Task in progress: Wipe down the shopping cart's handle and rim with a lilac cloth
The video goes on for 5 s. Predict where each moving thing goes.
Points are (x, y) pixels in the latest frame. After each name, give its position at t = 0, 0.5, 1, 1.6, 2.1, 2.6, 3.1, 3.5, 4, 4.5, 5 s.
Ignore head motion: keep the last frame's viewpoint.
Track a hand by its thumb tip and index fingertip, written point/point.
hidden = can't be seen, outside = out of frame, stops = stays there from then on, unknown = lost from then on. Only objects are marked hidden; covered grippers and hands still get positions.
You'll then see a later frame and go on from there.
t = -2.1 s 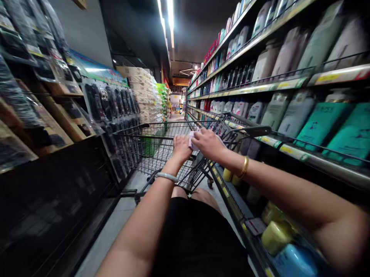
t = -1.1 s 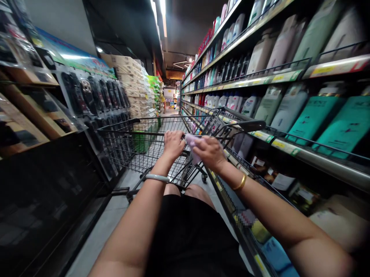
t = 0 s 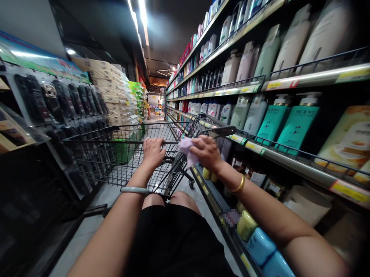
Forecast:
black wire shopping cart: (142, 152) (142, 153) (147, 152) (145, 155) (144, 156) (148, 151) (155, 148) (151, 145) (149, 148) (153, 152) (154, 152)
lilac cloth: (188, 150) (196, 142) (206, 134) (207, 125) (212, 127) (198, 128) (184, 122) (182, 124) (174, 125) (160, 129) (160, 132)
left hand: (162, 148)/(165, 143) (161, 147)/(166, 139) (195, 137)/(196, 144) (187, 135)/(191, 143) (185, 132)/(191, 142) (172, 129)/(178, 141) (165, 116)/(172, 119) (180, 122)/(176, 112) (161, 120)/(167, 124) (137, 118)/(141, 131) (132, 119)/(136, 132)
right hand: (190, 149)/(190, 149) (198, 143)/(198, 142) (205, 132)/(205, 133) (206, 126)/(211, 122) (214, 124)/(214, 123) (203, 126)/(196, 123) (184, 121)/(180, 119) (173, 122)/(168, 122) (171, 120)/(168, 121) (158, 121)/(159, 123) (153, 116)/(158, 124)

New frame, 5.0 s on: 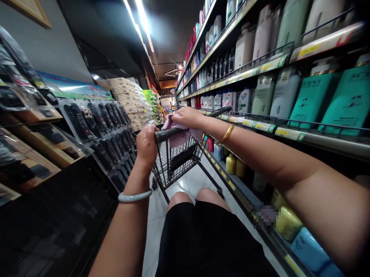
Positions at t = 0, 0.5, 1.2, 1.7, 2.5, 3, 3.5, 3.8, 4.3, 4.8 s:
black wire shopping cart: (176, 152) (178, 154) (180, 152) (175, 151) (169, 150) (170, 149) (172, 146) (172, 146) (170, 147) (169, 150)
lilac cloth: (178, 132) (163, 140) (181, 136) (181, 137) (182, 134) (184, 132) (184, 131) (194, 128) (193, 131) (197, 129)
left hand: (151, 124)/(157, 136) (148, 127)/(151, 126) (143, 126)/(152, 136) (164, 125)/(157, 139) (142, 131)/(138, 144) (136, 130)/(132, 141) (129, 128)/(125, 139) (133, 128)/(127, 140) (156, 122)/(151, 133) (150, 123)/(145, 134)
right hand: (169, 118)/(174, 125) (144, 122)/(148, 124) (163, 114)/(172, 124) (166, 117)/(173, 125) (163, 115)/(172, 125) (167, 114)/(173, 123) (170, 117)/(175, 121) (180, 111)/(187, 119) (174, 116)/(184, 121) (185, 111)/(192, 118)

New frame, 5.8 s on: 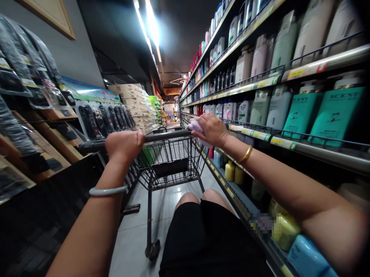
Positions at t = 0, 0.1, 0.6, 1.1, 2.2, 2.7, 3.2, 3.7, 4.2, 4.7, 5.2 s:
black wire shopping cart: (171, 158) (172, 159) (175, 160) (176, 162) (177, 163) (173, 164) (173, 159) (176, 160) (174, 168) (179, 167) (180, 166)
lilac cloth: (197, 130) (201, 138) (194, 143) (207, 131) (183, 155) (165, 169) (170, 164) (139, 161) (139, 158) (163, 160) (170, 160)
left hand: (140, 132)/(133, 142) (140, 132)/(133, 143) (144, 134)/(137, 144) (146, 136)/(137, 149) (146, 141)/(143, 154) (145, 141)/(140, 155) (185, 189)/(172, 166) (149, 159)/(136, 152) (153, 158)/(139, 151) (169, 158)/(162, 152) (176, 163)/(172, 158)
right hand: (191, 129)/(195, 121) (192, 122)/(197, 125) (175, 123)/(183, 132) (203, 144)/(204, 121) (185, 156)/(184, 148) (168, 163)/(165, 155) unknown

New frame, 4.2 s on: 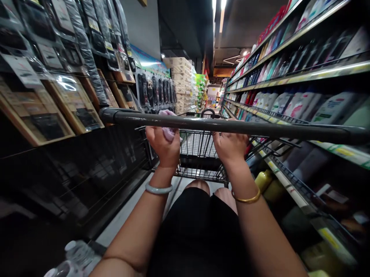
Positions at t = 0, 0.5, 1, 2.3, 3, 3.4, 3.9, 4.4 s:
lilac cloth: (168, 127) (190, 138) (197, 141) (205, 144) (208, 152) (204, 144) (185, 140) (174, 139)
left hand: (181, 132)/(169, 120) (196, 138)/(191, 129) (203, 146)/(199, 139) (218, 156)/(218, 148) (223, 161)/(224, 153) (208, 145)/(207, 138) (189, 145)/(187, 138) (181, 141)/(175, 136)

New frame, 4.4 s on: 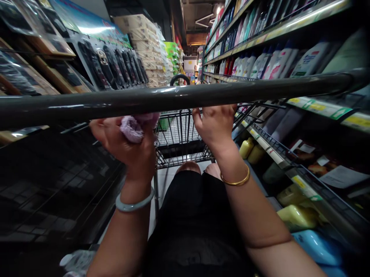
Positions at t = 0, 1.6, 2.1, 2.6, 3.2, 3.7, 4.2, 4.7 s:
lilac cloth: (136, 125) (164, 131) (179, 126) (146, 130) (156, 127) (138, 128) (143, 129) (170, 130)
left hand: (149, 126)/(137, 121) (169, 133)/(167, 127) (182, 125)/(179, 118) (157, 127)/(145, 117) (162, 124)/(151, 116) (152, 122)/(139, 115) (160, 120)/(137, 104) (176, 129)/(173, 125)
right hand: (195, 108)/(197, 99) (194, 107)/(193, 95) stops

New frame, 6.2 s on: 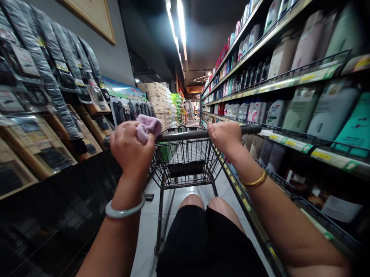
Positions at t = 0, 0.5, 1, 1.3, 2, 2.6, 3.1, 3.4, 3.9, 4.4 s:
black wire shopping cart: (186, 158) (185, 160) (184, 161) (183, 160) (182, 157) (183, 153) (184, 156) (181, 157) (176, 158) (176, 158)
lilac cloth: (147, 128) (163, 125) (200, 130) (167, 130) (199, 129) (214, 123) (213, 132) (215, 134) (212, 139) hidden
left hand: (150, 134)/(145, 126) (168, 126)/(162, 123) (201, 134)/(198, 129) (171, 133)/(165, 129) (194, 112)/(191, 109) (199, 123)/(190, 132) (191, 124)/(183, 130) (188, 125)/(180, 133) (184, 126)/(177, 134) (183, 126)/(177, 134)
right hand: (209, 124)/(212, 132) (210, 124)/(214, 131) (210, 124)/(214, 130) (204, 124)/(208, 131) (192, 136)/(195, 111) (211, 124)/(208, 118) (204, 121)/(207, 123) (201, 119)/(206, 122) (200, 122)/(203, 127) unknown

